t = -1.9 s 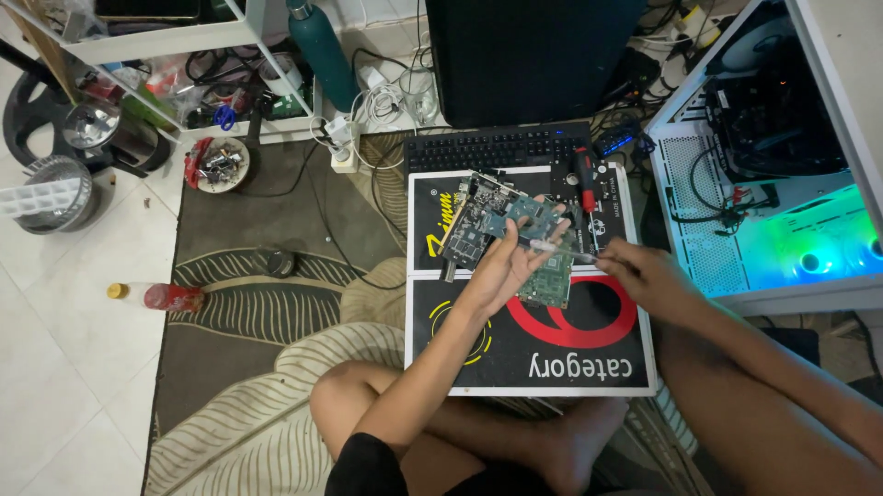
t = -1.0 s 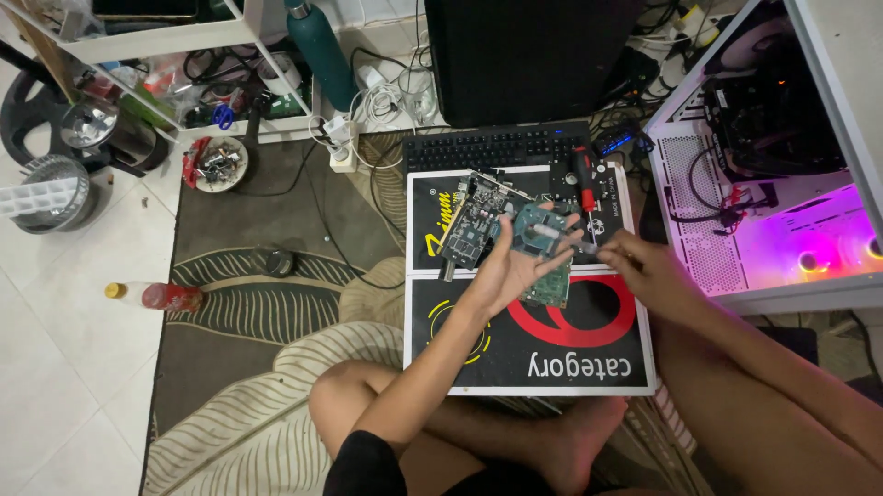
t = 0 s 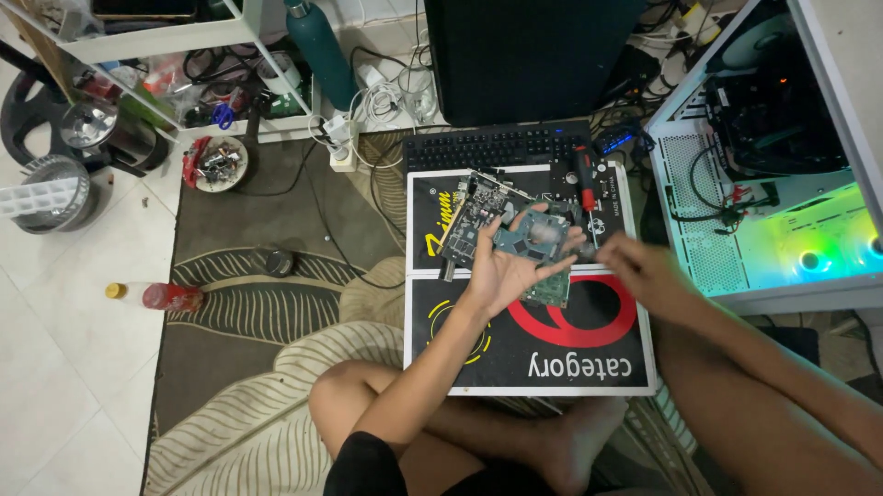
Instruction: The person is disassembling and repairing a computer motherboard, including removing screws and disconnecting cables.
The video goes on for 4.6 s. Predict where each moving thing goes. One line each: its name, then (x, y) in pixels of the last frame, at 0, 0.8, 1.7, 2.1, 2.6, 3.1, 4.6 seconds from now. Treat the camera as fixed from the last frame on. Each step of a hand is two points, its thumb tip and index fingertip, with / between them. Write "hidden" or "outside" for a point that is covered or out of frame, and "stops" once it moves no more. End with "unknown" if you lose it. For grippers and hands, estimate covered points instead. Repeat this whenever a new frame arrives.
left hand: (498, 214)/(545, 201) (509, 219)/(558, 205) (520, 217)/(549, 199) (512, 212)/(534, 203) (502, 213)/(535, 193) (499, 214)/(549, 202) (539, 228)/(549, 196)

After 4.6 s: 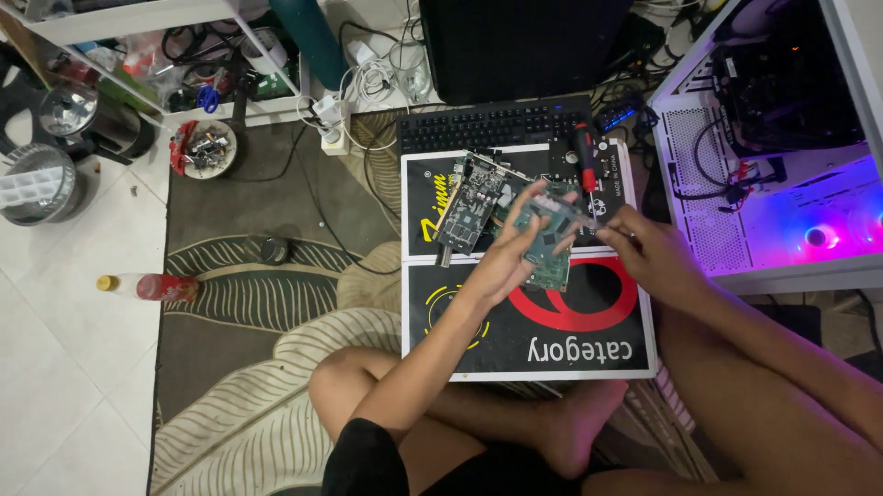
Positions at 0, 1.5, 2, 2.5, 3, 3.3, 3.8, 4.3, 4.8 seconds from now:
small blue-green circuit board: (548, 225) (541, 223) (524, 204) (546, 231) (551, 256) (553, 263) (556, 265) (556, 268) (551, 261)
toothbrush with clear and orange handle: (593, 225) (592, 222) (619, 204) (616, 216) (623, 222) (615, 236) (621, 224) stops
left hand: (536, 212)/(546, 177) (538, 210)/(545, 177) (507, 198)/(522, 168) (552, 219)/(560, 196) (565, 255)/(556, 228) (567, 263)/(561, 234) (563, 267)/(560, 235) (557, 271)/(556, 243) (556, 264)/(563, 255)
right hand: (606, 237)/(613, 236) (607, 235)/(616, 236) (628, 220)/(627, 223) (624, 217)/(616, 214) (618, 219)/(631, 225) (618, 227)/(621, 236) (620, 221)/(632, 229) stops

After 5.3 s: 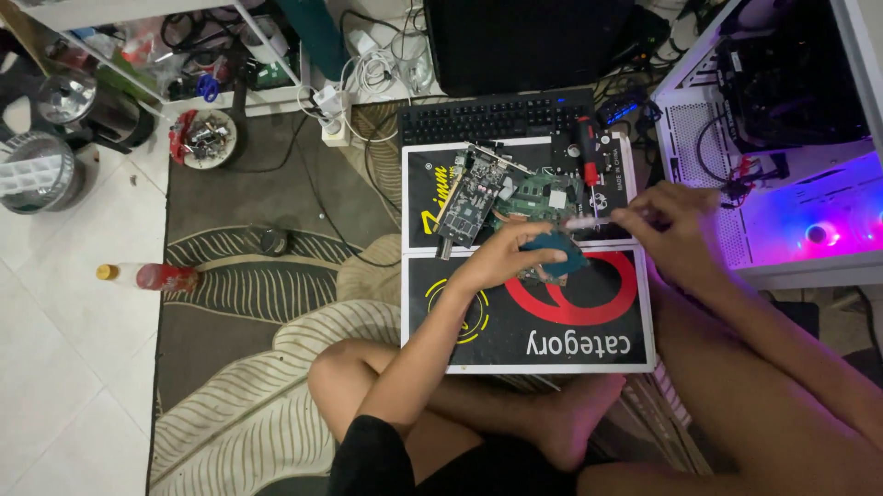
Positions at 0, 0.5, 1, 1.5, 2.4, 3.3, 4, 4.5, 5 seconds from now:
small blue-green circuit board: (555, 254) (556, 257) (556, 255) (542, 233) (540, 223) (522, 217) (533, 230) (543, 236) (553, 245)
toothbrush with clear and orange handle: (615, 218) (616, 215) (620, 214) (613, 219) (598, 217) (574, 256) (598, 221) (604, 219) (620, 213)
left hand: (568, 256)/(565, 227) (568, 265)/(566, 236) (561, 260)/(567, 251) (545, 221)/(559, 203) (478, 188)/(551, 183) (476, 185)/(527, 177) (470, 189)/(537, 186) (471, 190)/(558, 185) (569, 240)/(570, 220)
right hand: (613, 217)/(633, 220) (615, 215)/(633, 217) (619, 212)/(643, 220) (623, 221)/(620, 207) (606, 226)/(609, 225) (590, 267)/(587, 260) (608, 229)/(608, 235) (608, 232)/(612, 228) (635, 213)/(629, 218)

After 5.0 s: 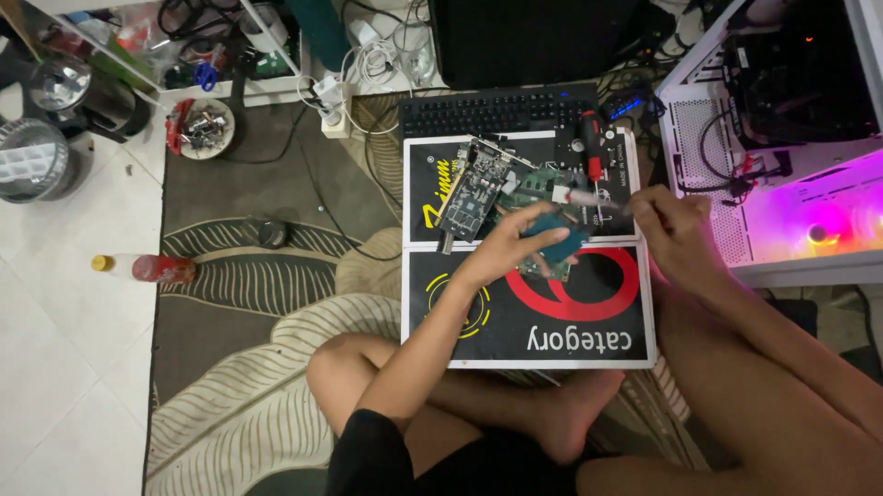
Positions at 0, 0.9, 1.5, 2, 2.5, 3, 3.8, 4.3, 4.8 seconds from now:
small blue-green circuit board: (555, 237) (552, 251) (562, 258) (560, 258) (560, 251) (560, 254) (558, 233) (546, 227) (545, 215)
toothbrush with clear and orange handle: (622, 205) (612, 249) (613, 232) (608, 237) (620, 225) (617, 223) (626, 207) (619, 208) (606, 218)
left hand: (571, 232)/(572, 212) (566, 248)/(565, 224) (571, 253)/(571, 229) (571, 252)/(576, 246) (573, 248)/(572, 223) (563, 256)/(574, 246) (572, 215)/(578, 194) (541, 213)/(548, 194) (528, 191)/(550, 177)
right hand: (638, 205)/(631, 210) (616, 234)/(620, 246) (623, 224)/(619, 229) (611, 230)/(614, 233) (630, 218)/(629, 223) (628, 222)/(622, 221) (634, 201)/(629, 213) (625, 220)/(615, 215) (618, 229)/(618, 221)

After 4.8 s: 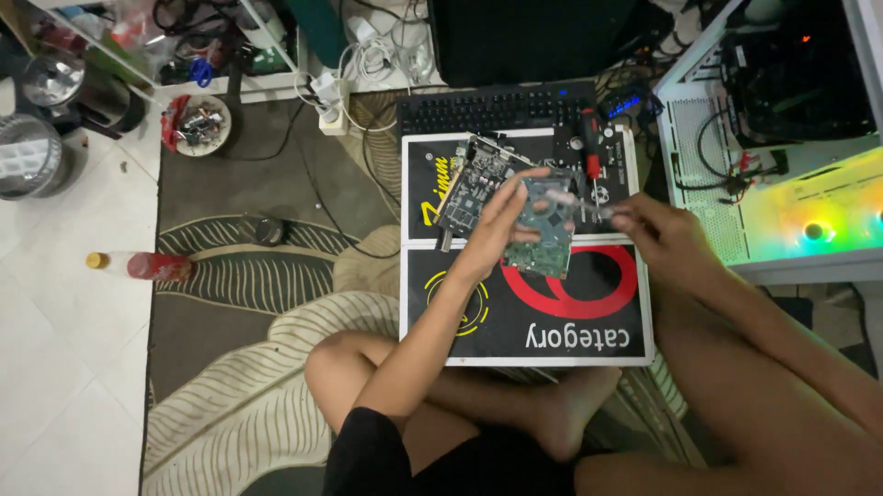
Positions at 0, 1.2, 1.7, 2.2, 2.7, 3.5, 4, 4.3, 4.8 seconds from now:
toothbrush with clear and orange handle: (604, 212) (618, 224) (608, 215) (610, 223) stops
black smartphone: hidden hidden hidden hidden hidden (655, 207) (656, 190) stops
left hand: (527, 185)/(549, 171) (575, 213)/(554, 183) (566, 202)/(543, 174) (567, 210)/(548, 182) (563, 208)/(548, 182) (571, 212)/(557, 188) (568, 212)/(552, 187) stops
right hand: (617, 223)/(617, 215) (720, 360)/(718, 363) (682, 467)/(684, 458) (685, 481)/(684, 461) unknown

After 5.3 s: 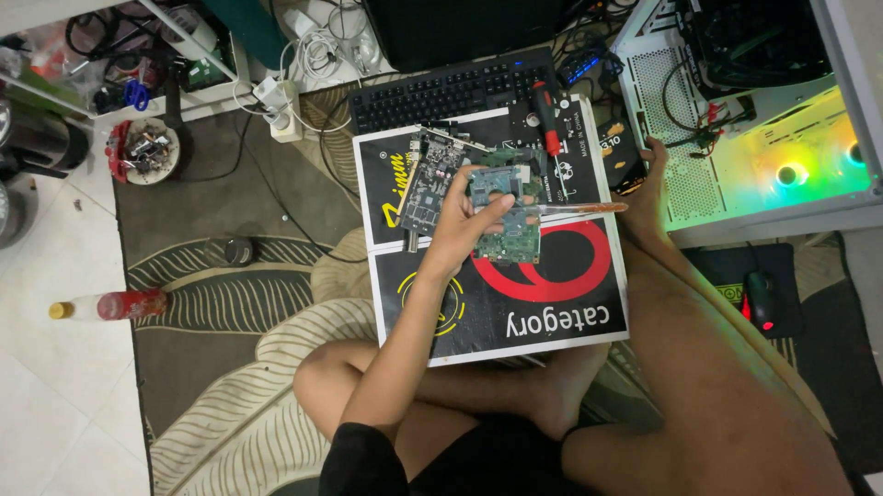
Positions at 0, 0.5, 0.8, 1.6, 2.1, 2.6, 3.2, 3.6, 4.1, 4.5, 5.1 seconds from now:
small blue-green circuit board: (495, 192) (494, 189) (485, 184) (503, 196) (499, 191) (480, 188) (463, 203) (448, 195) (456, 200) (457, 201) (470, 201)
toothbrush with clear and orange handle: (568, 209) (566, 209) (555, 204) (577, 217) (573, 209) (546, 207) (522, 201) (520, 233) (529, 208) (536, 183) (513, 222)
black smartphone: (620, 153) (637, 168) (635, 209) hidden hidden hidden hidden hidden hidden hidden hidden
left hand: (516, 197)/(499, 170) (518, 198)/(501, 170) (509, 195)/(491, 166) (526, 204)/(509, 178) (512, 204)/(500, 174) (486, 188)/(476, 166) (416, 166)/(476, 154) (396, 161)/(452, 150) (410, 166)/(470, 170) (410, 163)/(465, 165) (432, 166)/(482, 162)
right hand: (609, 187)/(652, 135) (611, 197)/(653, 156) (634, 226)/(649, 209) (741, 343)/(735, 318) (737, 299)/(729, 282) (541, 223)/(536, 190) (536, 209)/(528, 198) (532, 234)/(527, 225) (543, 215)/(543, 208) (545, 206)/(541, 203) (529, 219)/(529, 218)

